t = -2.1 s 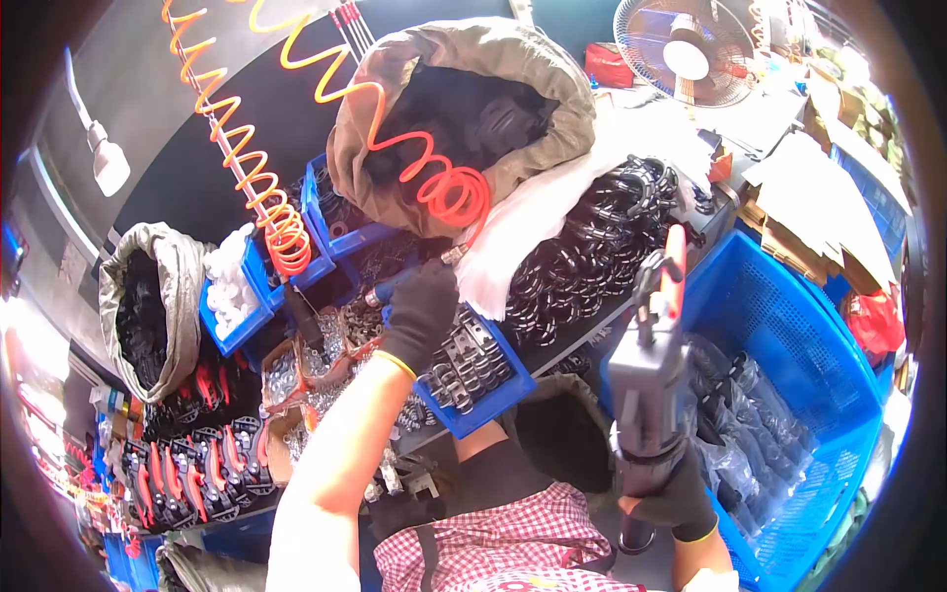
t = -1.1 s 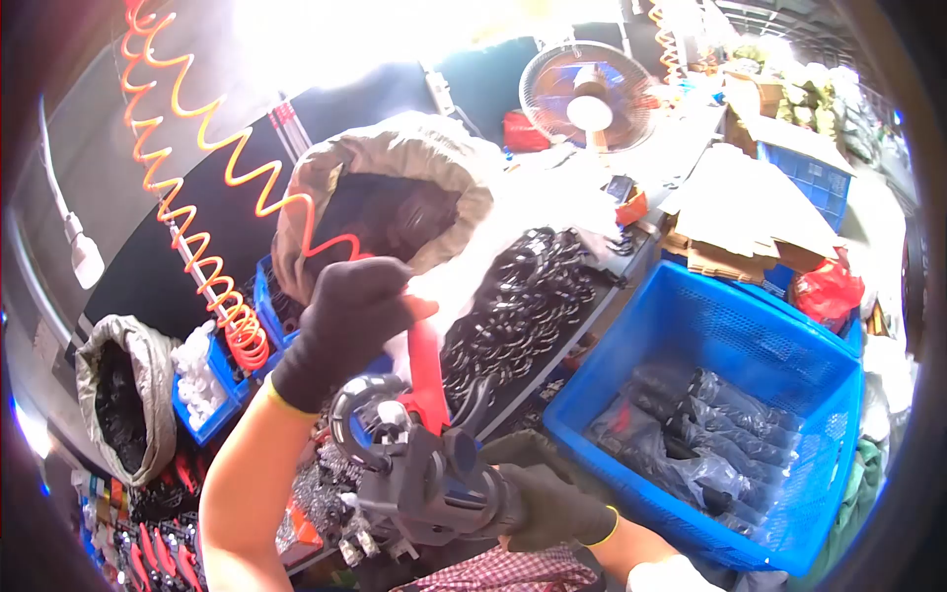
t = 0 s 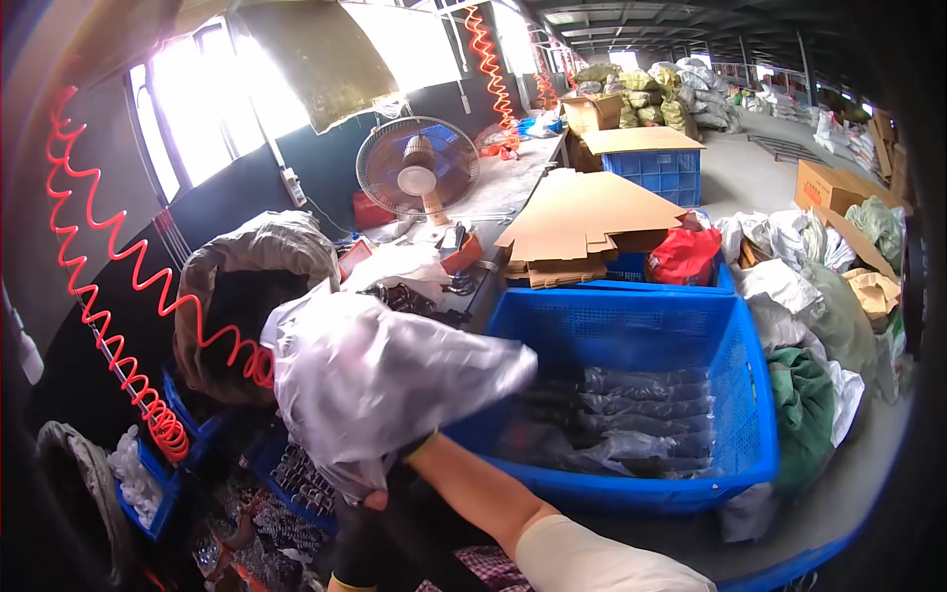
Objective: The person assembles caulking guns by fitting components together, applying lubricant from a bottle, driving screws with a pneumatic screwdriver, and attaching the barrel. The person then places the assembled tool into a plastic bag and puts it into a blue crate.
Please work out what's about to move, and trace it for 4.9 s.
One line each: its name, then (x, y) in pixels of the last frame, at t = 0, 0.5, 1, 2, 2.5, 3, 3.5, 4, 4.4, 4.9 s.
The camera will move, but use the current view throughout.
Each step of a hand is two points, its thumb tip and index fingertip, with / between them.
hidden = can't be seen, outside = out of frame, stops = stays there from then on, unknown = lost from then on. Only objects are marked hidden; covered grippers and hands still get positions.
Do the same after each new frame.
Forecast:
assembled caulking gun with barrel: (352, 392) (312, 420) (446, 396) (545, 419) (551, 424) (550, 425) (550, 425) hidden hidden hidden
clear plastic bag: (385, 377) (332, 427) (444, 405) (567, 423) (570, 429) (571, 427) (571, 427) hidden hidden hidden
left hand: (409, 512)/(370, 474) (450, 537)/(406, 501) (506, 545)/(478, 497) (531, 465)/(530, 460) (533, 473)/(530, 461) (533, 474)/(532, 456) (529, 465)/(528, 466) (215, 572)/(201, 567) unknown
right hand: (314, 427)/(326, 361) (417, 541)/(408, 491) (534, 499)/(534, 465) (556, 447)/(556, 428) (551, 451)/(558, 433) (553, 456)/(558, 433) (571, 459)/(581, 436) (411, 512)/(399, 495) (268, 586)/(255, 578) outside

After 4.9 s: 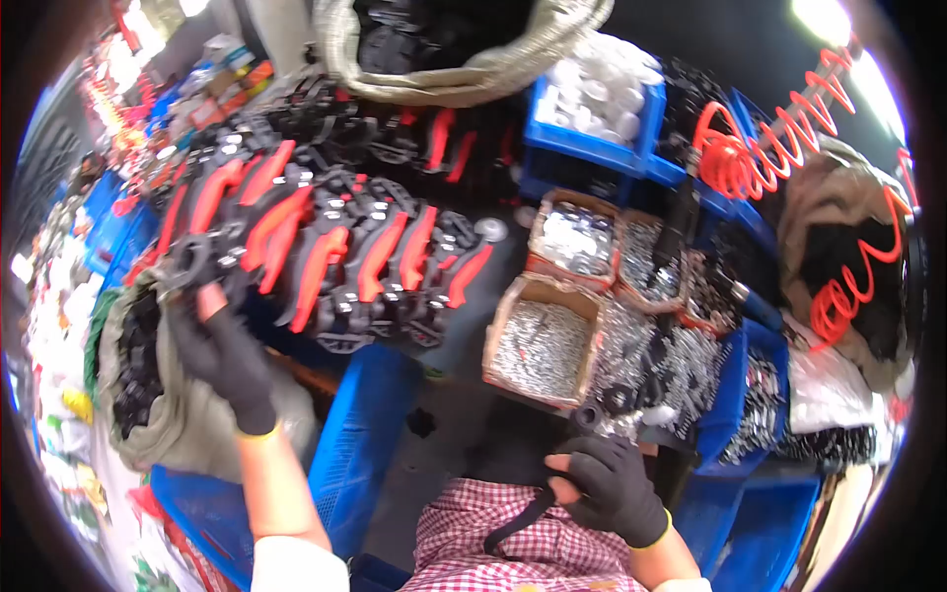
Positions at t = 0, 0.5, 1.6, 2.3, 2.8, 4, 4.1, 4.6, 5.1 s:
black and red caulking gun handle: (200, 259) (515, 396) (608, 423) (613, 427) (653, 418) (752, 464) (754, 468) (762, 503) (729, 543)
small steel coil spring: hidden hidden hidden (649, 355) (674, 395) hidden hidden hidden hidden
silver metal release plate: hidden hidden hidden hidden hidden (770, 460) (770, 474) (774, 499) (729, 543)
left hand: (201, 284)/(195, 262) (558, 479)/(555, 376) (617, 444)/(603, 418) (606, 419)/(610, 406) (649, 406)/(647, 386) (757, 457)/(758, 433) (759, 461)/(759, 442) (768, 513)/(765, 473) (731, 561)/(739, 503)
right hand: (552, 487)/(551, 461) (550, 474)/(561, 433) (608, 449)/(620, 416) (649, 365)/(657, 365) (671, 407)/(687, 397) (761, 485)/(774, 470) (760, 496)/(776, 487) (763, 530)/(792, 504) (839, 495)/(853, 487)

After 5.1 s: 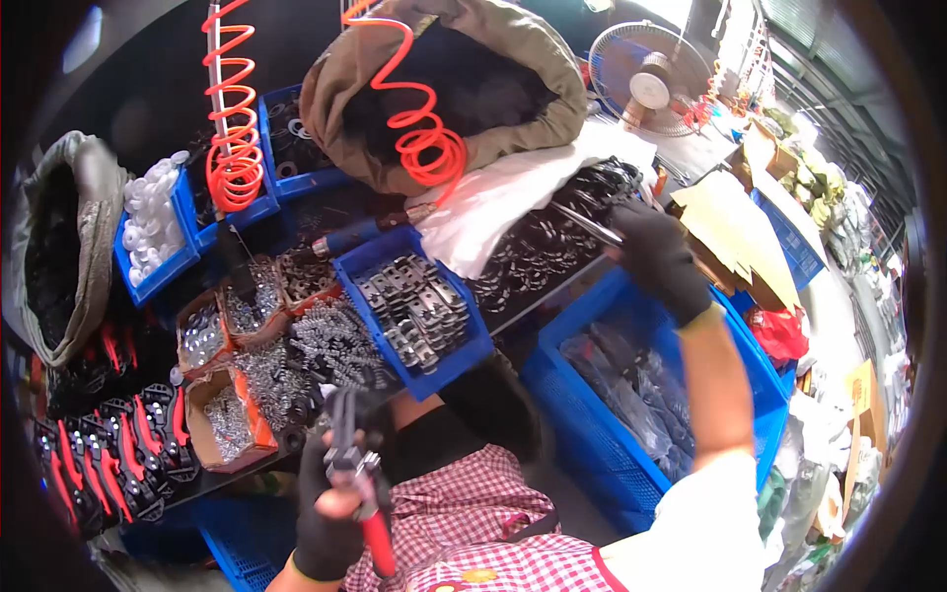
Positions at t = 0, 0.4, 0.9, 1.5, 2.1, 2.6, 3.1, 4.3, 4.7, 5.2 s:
black and red caulking gun handle: (355, 471) (350, 513) (331, 433) (115, 320) (160, 326) (137, 344) (137, 355) (232, 540) (360, 481) (340, 483)
silver metal release plate: (352, 471) (355, 527) (335, 428) hidden hidden hidden hidden hidden hidden hidden
long steel push rod: (629, 244) (624, 233) (678, 337) (258, 396) (217, 401) (173, 437) (188, 485) (299, 502) (342, 458) (323, 459)
left hand: (355, 490)/(339, 427) (358, 546)/(337, 485) (327, 445)/(326, 390) (132, 351)/(96, 311) (174, 354)/(152, 313) (158, 381)/(119, 332) (155, 404)/(100, 356) (275, 547)/(230, 505) (391, 509)/(391, 511) (242, 506)/(240, 499)
right hand: (613, 251)/(620, 226) (606, 235)/(608, 212) (667, 332)/(662, 306) (340, 454)/(316, 418) (297, 274)/(300, 266) (146, 337)/(129, 313) (132, 349)/(115, 331) (332, 510)/(341, 502) (388, 486)/(386, 477) (283, 345)/(278, 340)

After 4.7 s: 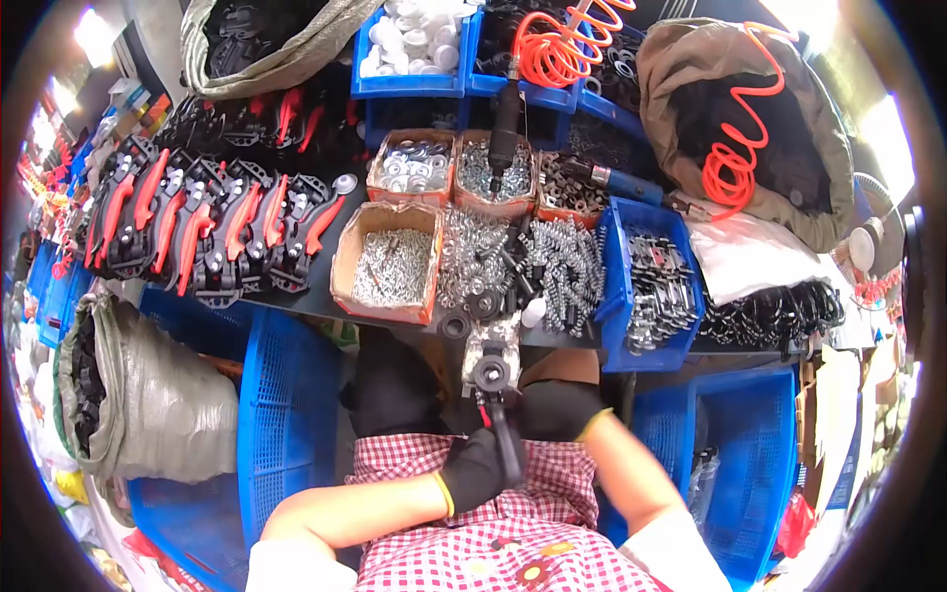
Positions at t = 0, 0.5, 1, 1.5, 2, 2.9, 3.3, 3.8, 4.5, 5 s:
steel coil spring: hidden hidden hidden (533, 196) (516, 219) (505, 223) (500, 226) (493, 352) hidden hidden
black threaded barrel cap: hidden hidden hidden hidden (196, 238) (482, 267) (484, 267) (457, 228) (390, 341) (493, 364)
left hand: (500, 450)/(497, 452) (362, 364)/(364, 354) (99, 377)/(100, 377) (84, 374)/(88, 374) (162, 240)/(193, 227) (502, 230)/(514, 222) (501, 219)/(514, 235) (438, 183)/(462, 190) (392, 356)/(384, 309) (505, 396)/(485, 335)
right hand: (515, 428)/(515, 417) (515, 234)/(511, 226) (538, 240)/(525, 210) (535, 216)/(519, 177) (521, 226)/(511, 207) (517, 237)/(511, 221) (520, 233)/(504, 211) (501, 360)/(504, 340) (456, 338)/(455, 321) (532, 361)/(552, 322)

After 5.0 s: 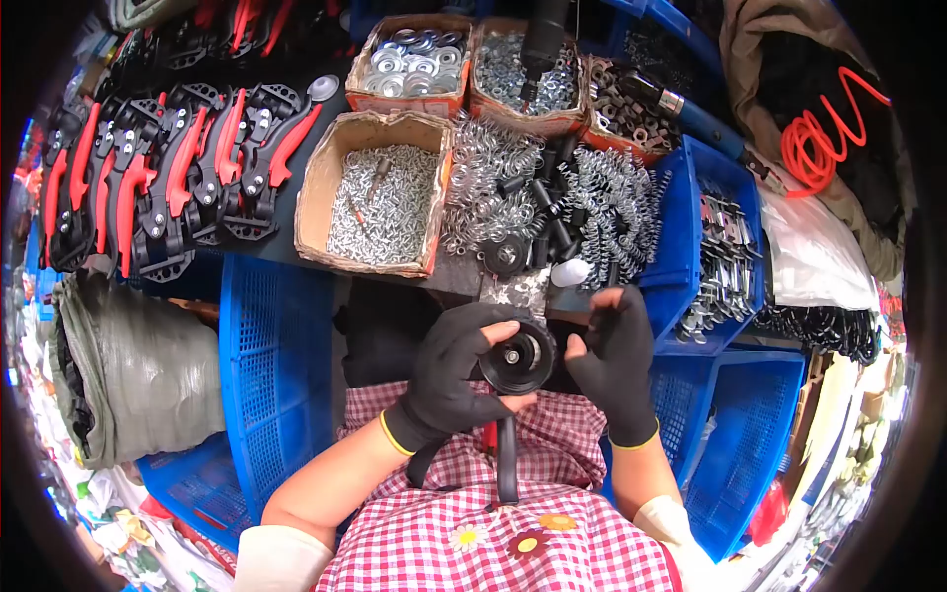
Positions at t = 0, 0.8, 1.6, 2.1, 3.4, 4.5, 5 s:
black threaded plug: hidden hidden (541, 222) (515, 237) (509, 256) (507, 359) (522, 345)
small white squeeze bottle: (570, 272) (624, 274) (602, 227) (608, 283) (608, 296) (573, 271) (571, 271)
left hand: (527, 398)/(510, 325) outside (553, 258)/(542, 201) (511, 278)/(508, 235) (467, 238)/(534, 272) (504, 386)/(510, 330) (507, 368)/(535, 334)
right hand: (563, 346)/(595, 297) (604, 278)/(634, 263) (622, 221)/(606, 199) (590, 281)/(612, 259) (577, 291)/(616, 257) (573, 286)/(588, 244) (663, 111)/(655, 80)

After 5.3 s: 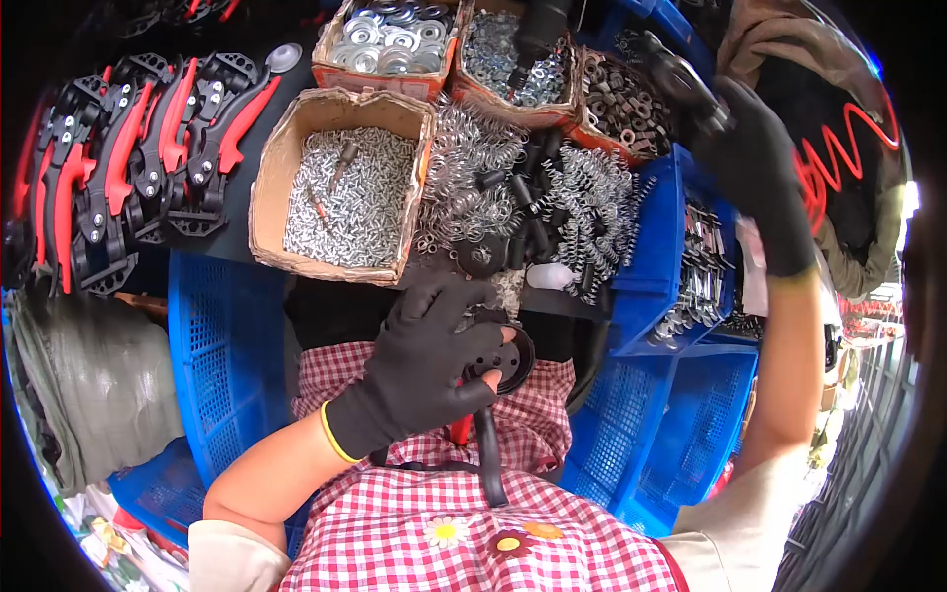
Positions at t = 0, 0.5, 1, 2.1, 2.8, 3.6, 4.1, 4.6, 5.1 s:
blue pneumatic angle driver: (725, 130) (583, 411) (582, 403) (575, 394) (635, 407) (670, 120) stops
orange coiled air hose: (832, 155) (764, 383) (774, 375) (773, 356) (823, 338) (798, 145) stops
left hand: (488, 374)/(505, 335) (501, 400)/(493, 334) (504, 387)/(483, 304) (519, 386)/(487, 312) (516, 383)/(486, 310) (517, 373)/(486, 316) (515, 363)/(489, 311) (491, 393)/(538, 332) outside
right hand: (698, 126)/(706, 94) (543, 449)/(572, 404) (553, 422)/(564, 383) (547, 418)/(547, 386) (625, 432)/(625, 378) (506, 368)/(511, 358) (444, 330)/(452, 323) (593, 402)/(585, 377) (488, 70)/(493, 68)

